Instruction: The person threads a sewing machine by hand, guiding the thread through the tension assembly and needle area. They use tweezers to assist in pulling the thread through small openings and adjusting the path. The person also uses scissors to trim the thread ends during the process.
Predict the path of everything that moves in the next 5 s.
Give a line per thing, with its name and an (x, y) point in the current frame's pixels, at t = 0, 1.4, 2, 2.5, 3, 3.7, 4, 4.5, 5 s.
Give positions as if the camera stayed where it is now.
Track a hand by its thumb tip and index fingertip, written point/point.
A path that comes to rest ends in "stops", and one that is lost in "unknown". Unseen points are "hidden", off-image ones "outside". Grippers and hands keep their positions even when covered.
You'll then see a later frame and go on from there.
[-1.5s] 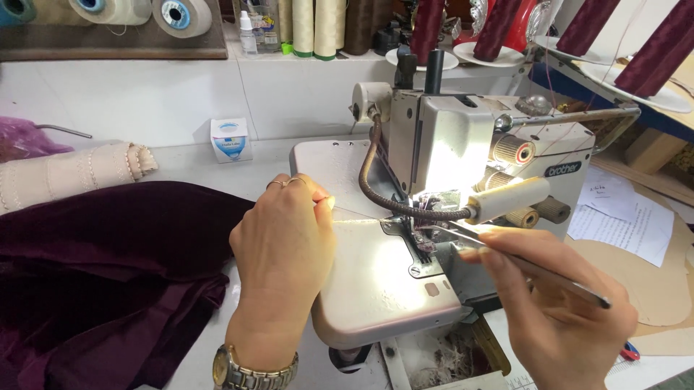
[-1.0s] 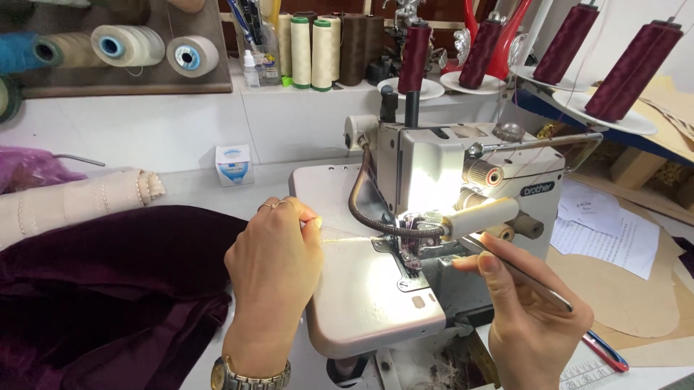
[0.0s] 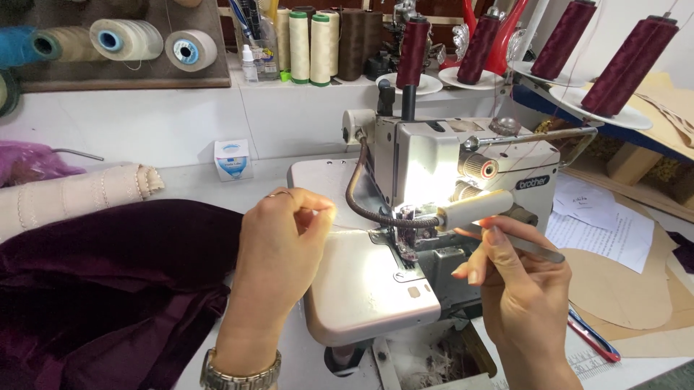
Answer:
metal tweezers: (510, 242) (525, 254) (642, 240) hidden hidden (511, 214) (506, 215) stops
thin sewing thread: (349, 222) (422, 237) (431, 243) (426, 236) (427, 237) (433, 247) (442, 242) (453, 258) (477, 329)
left hand: (323, 213)/(332, 213) (406, 250)/(397, 270) (430, 248)/(419, 282) (414, 250)/(404, 261) (415, 250)/(407, 257) (428, 261)/(424, 261) (441, 254)/(428, 254) (458, 276)/(446, 260) (492, 357)/(494, 360)
right hand: (491, 234)/(483, 221) (536, 246)/(513, 245) (573, 235)/(558, 238) (484, 229)/(515, 190) (475, 218)/(494, 191) (474, 217)/(489, 197) (473, 217)/(488, 196) (471, 217)/(489, 197) (479, 216)/(501, 208)

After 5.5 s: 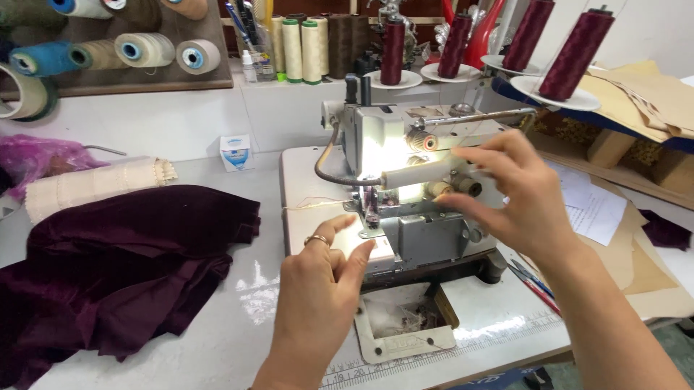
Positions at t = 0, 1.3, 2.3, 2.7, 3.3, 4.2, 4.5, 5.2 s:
red and blue thread snips: (534, 285) (534, 284) (387, 218) (376, 215) (429, 231) (478, 259) (493, 253) (499, 248)
thin sewing thread: (367, 230) (367, 219) (351, 207) (354, 208) (366, 240) (429, 296) (444, 286) (453, 276)
left hand: (372, 246)/(356, 220) (356, 221)/(361, 234) (337, 207)/(348, 213) (343, 206)/(357, 214) (360, 242)/(371, 255) (407, 315)/(402, 297) (427, 258)/(438, 242) (437, 246)/(445, 245)
right hand: (448, 201)/(455, 155) (543, 298)/(535, 281) (406, 232)/(393, 210) (407, 225)/(407, 228) (416, 252)/(417, 235) (442, 281)/(443, 287) (454, 277)/(449, 271) (459, 267)/(455, 261)

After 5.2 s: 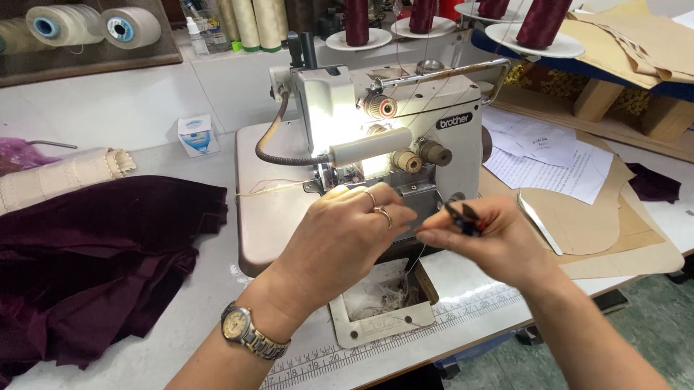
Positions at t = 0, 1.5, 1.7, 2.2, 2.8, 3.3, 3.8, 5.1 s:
red and blue thread snips: (465, 219) (444, 237) (444, 238) (466, 257) (516, 225) (515, 236) (513, 248) (513, 248)
thin sewing thread: (418, 252) (396, 246) (396, 246) hidden hidden hidden (353, 222) (316, 213)
left hand: (398, 222)/(407, 220) (388, 224)/(385, 235) (382, 223)/(384, 236) (392, 228)/(386, 235) (389, 223)/(379, 236) (385, 234)/(388, 245) (347, 225)/(344, 233) (314, 205)/(305, 222)
right hand: (424, 242)/(420, 236) (414, 246)/(416, 236) (413, 246)/(418, 241) (440, 268)/(427, 246) (517, 232)/(520, 225) (458, 218)/(436, 195) (353, 226)/(339, 179) (324, 215)/(320, 207)

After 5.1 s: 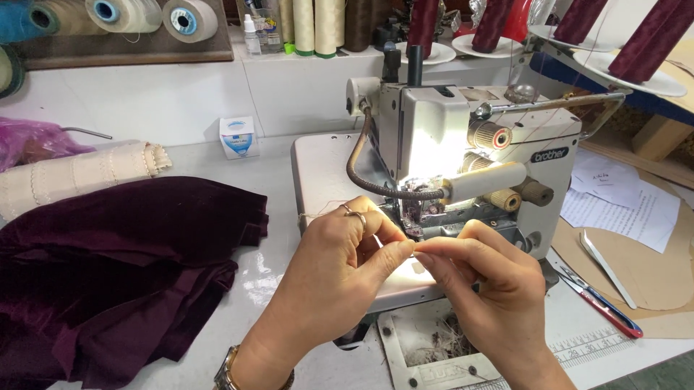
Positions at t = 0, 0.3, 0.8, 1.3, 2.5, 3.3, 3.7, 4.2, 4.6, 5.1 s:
metal tweezers: (606, 268) (606, 268) (606, 268) (606, 268) (637, 274) (514, 239) (494, 228) (491, 225) (492, 227) (517, 259)
thin sewing thread: (414, 253) (413, 251) (426, 256) (420, 238) (420, 241) (419, 243) (417, 242) (417, 243) (417, 243) (410, 246)
left hand: (415, 245)/(400, 263) (407, 235)/(382, 268) (420, 257)/(416, 262) (412, 242)/(400, 262) (411, 246)/(387, 270) (413, 248)/(399, 269) (411, 247)/(397, 268) (410, 248)/(395, 267) (410, 247)/(394, 267) (399, 233)/(375, 262)
right hand: (422, 257)/(419, 247) (422, 258)/(420, 252) (426, 266)/(423, 267) (525, 263)/(513, 238) (656, 284)/(605, 243) (501, 229)/(492, 219) (486, 222)/(476, 212) (484, 219)/(475, 213) (481, 218)/(473, 213) (513, 261)/(515, 246)

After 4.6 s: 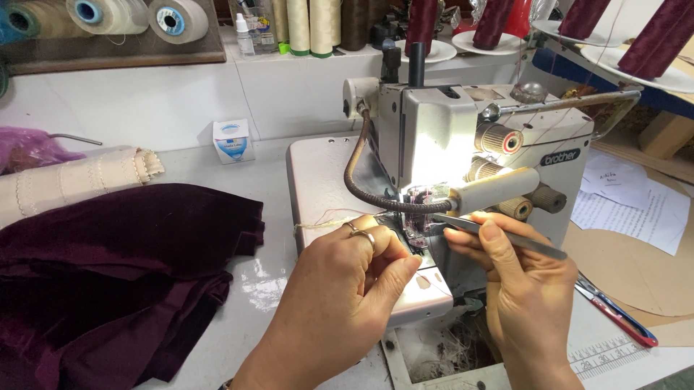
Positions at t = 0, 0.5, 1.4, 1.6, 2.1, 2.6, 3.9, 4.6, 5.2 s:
metal tweezers: (501, 235) (531, 271) (496, 303) (493, 302) (506, 292) (476, 268) (453, 246) stops
gooseneck sewing machine lamp: (494, 190) (494, 190) (494, 190) (494, 190) (494, 190) (494, 190) (494, 190) (482, 185) (477, 173)
thin sewing thread: (422, 256) (415, 259) (410, 261) (408, 261) (406, 246) (411, 224) (411, 221) (416, 225) (420, 221)
left hand: (415, 260)/(397, 282) (402, 245)/(377, 277) (395, 242)/(380, 276) (393, 241)/(376, 278) (376, 227)/(392, 252) (371, 221)/(380, 250) (371, 219)/(379, 246) (380, 203)/(379, 211) (397, 210)/(362, 245)
right hand: (489, 226)/(481, 220) (526, 274)/(528, 256) (482, 302)/(475, 292) (486, 308)/(474, 298) (495, 290)/(488, 284) (465, 274)/(456, 269) (463, 256)/(455, 257) stops

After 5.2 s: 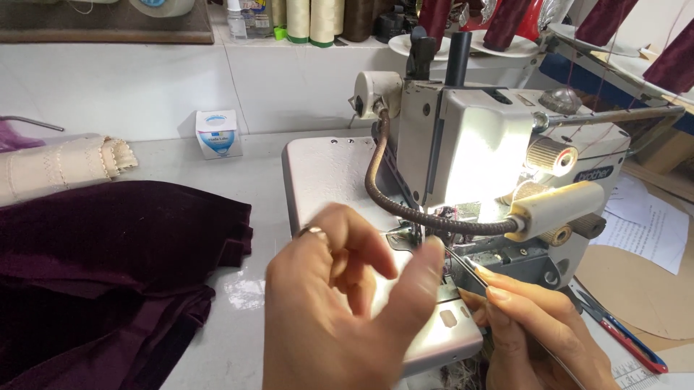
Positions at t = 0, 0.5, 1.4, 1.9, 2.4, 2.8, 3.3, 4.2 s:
gooseneck sewing machine lamp: (556, 209) (540, 228) (517, 246) (522, 244) (519, 243) (497, 252) (510, 244) (515, 238)
left hand: (437, 246)/(391, 291) (449, 257)/(440, 243) (418, 248)/(418, 228) (435, 256)/(432, 232) (421, 250)/(420, 222) (402, 248)/(401, 229) (408, 247)/(416, 223) (379, 265)/(365, 294)

